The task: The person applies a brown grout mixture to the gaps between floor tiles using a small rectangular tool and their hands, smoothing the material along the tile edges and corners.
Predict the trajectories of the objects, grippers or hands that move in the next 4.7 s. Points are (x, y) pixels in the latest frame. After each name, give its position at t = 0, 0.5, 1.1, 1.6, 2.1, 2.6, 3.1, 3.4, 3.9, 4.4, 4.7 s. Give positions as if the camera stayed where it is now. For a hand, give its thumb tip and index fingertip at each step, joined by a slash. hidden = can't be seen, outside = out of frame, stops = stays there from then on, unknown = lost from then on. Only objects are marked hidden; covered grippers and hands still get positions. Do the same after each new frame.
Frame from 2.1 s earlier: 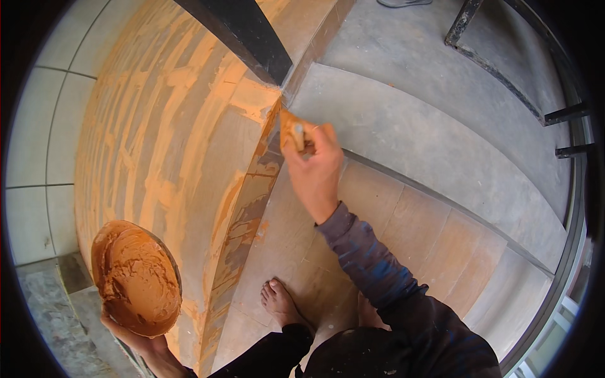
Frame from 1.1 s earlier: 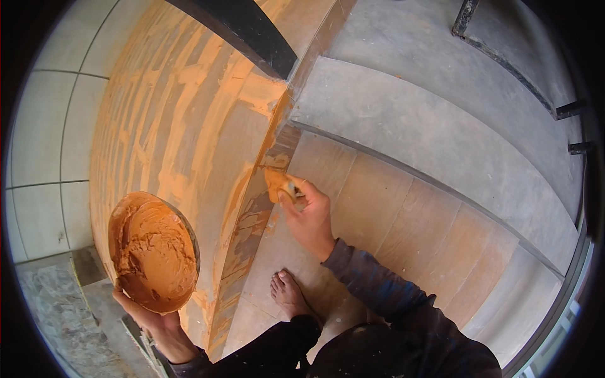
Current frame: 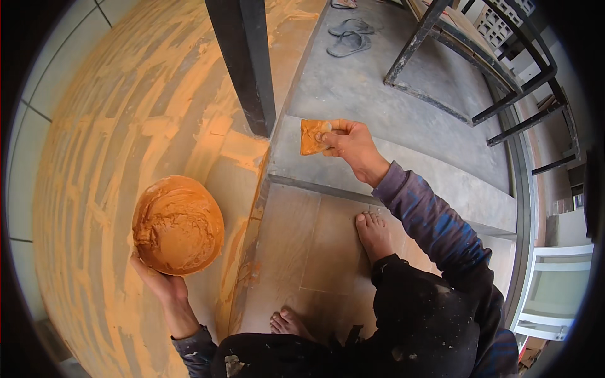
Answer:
round bowl of orange-brown grout: (178, 225) (214, 188) stops
small grout-covered rectangular scraper: (316, 137) (344, 110) (395, 86) (413, 81) (405, 82) (402, 82) (400, 82) (404, 85) stops
left hand: (132, 251)/(140, 229) (203, 160)/(193, 153) (398, 85)/(393, 75) (384, 78)/(380, 63) (361, 73)/(360, 57) (356, 73)/(353, 64) (363, 61)/(362, 53) (364, 63)/(364, 61) (367, 71)/(367, 67) (364, 77)/(363, 71) (363, 78)/(364, 72)
right hand: (319, 135)/(318, 131) (352, 107)/(344, 105) (402, 88)/(392, 82) (419, 83)/(414, 79) (411, 86)/(407, 80) (407, 85)/(403, 80) (405, 85)/(400, 79) (408, 88)/(404, 84) stops

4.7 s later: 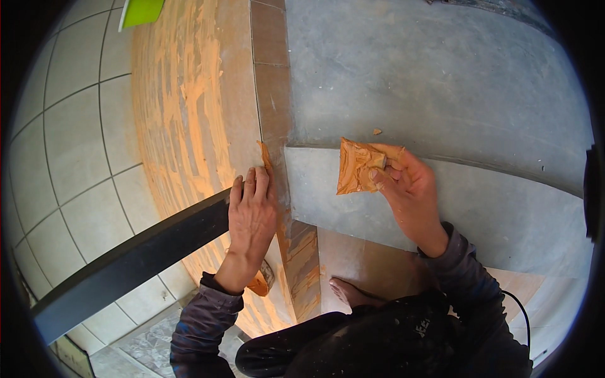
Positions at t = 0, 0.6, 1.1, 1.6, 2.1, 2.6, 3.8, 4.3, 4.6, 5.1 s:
small grout-covered rectangular scraper: (361, 167) (268, 197) (247, 195) (238, 195) (235, 199) (234, 204) (233, 215) (238, 231) (249, 243) (278, 247)
left hand: (263, 196)/(266, 168) (273, 280)/(273, 259) (264, 270)/(260, 252) (257, 270)/(255, 253) (251, 280)/(250, 259) (253, 288)/(251, 267) (254, 284)/(252, 263) (254, 287)/(254, 267) (238, 284)/(234, 268) (281, 266)/(273, 246)
right hand: (374, 172)/(370, 150) (269, 205)/(273, 187) (246, 205)/(249, 186) (236, 202)/(237, 189) (233, 206)/(237, 195) (233, 214)/(235, 198) (235, 225)/(235, 214) (239, 240)/(238, 228) (251, 249)/(252, 235) (287, 258)/(282, 238)

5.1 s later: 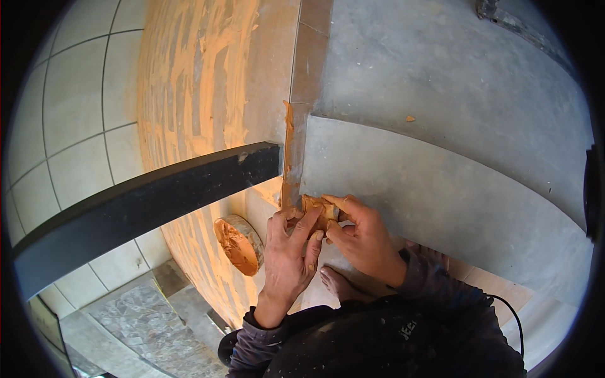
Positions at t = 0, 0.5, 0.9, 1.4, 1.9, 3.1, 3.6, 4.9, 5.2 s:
small grout-covered rectangular scraper: (320, 210) (415, 187) (438, 179) (434, 168) (371, 130) (296, 158) (255, 181) (289, 172) (297, 176)
left hand: (320, 233)/(317, 206) (348, 200)/(355, 171) (339, 145)/(352, 115) (347, 147)/(358, 120) (337, 160)/(344, 135) (270, 258)/(286, 236) (218, 285)/(225, 267) (256, 267)/(262, 247) (279, 241)/(284, 225)
right hand: (330, 224)/(325, 199) (426, 200)/(419, 171) (446, 192)/(441, 165) (440, 181)/(437, 157) (374, 144)/(379, 121) (299, 167)/(296, 143) (263, 199)/(258, 175) (293, 187)/(293, 164) (302, 187)/(303, 163)

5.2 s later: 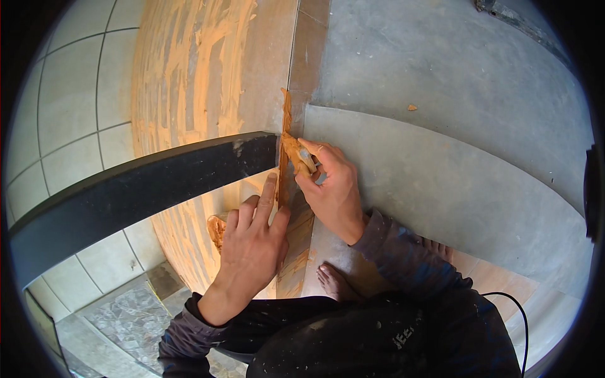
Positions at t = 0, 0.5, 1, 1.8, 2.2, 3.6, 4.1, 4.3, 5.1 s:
small grout-covered rectangular scraper: (298, 156) (357, 126) (364, 127) (321, 179) (291, 205) (246, 221) (250, 232) (250, 242) (244, 250)
left hand: (277, 232)/(283, 212) (307, 180)/(302, 169) (309, 192)/(304, 172) (297, 263)/(299, 237) (255, 281)/(260, 257) (195, 301)/(192, 282) (196, 310)/(195, 290) stops
right hand: (304, 169)/(304, 141) (363, 145)/(365, 112) (369, 146)/(370, 118) (329, 191)/(329, 168) (296, 206)/(301, 189) (247, 215)/(257, 212) (250, 241)/(260, 233) (248, 245)/(262, 247) (242, 252)/(247, 239)

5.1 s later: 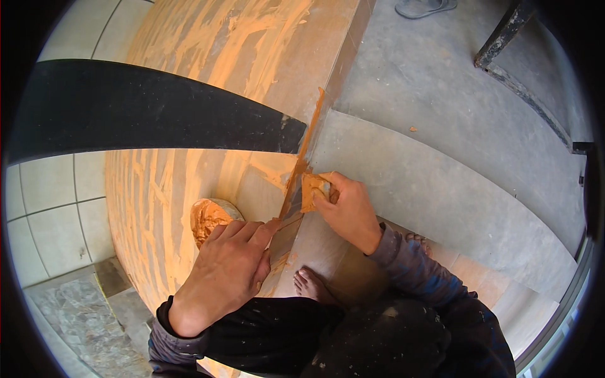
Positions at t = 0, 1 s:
small grout-covered rectangular scraper: (315, 192) (340, 124)
left hand: (263, 255)/(276, 223) (284, 235)/(296, 205)
right hand: (315, 192)/(319, 180) (338, 131)/(342, 119)

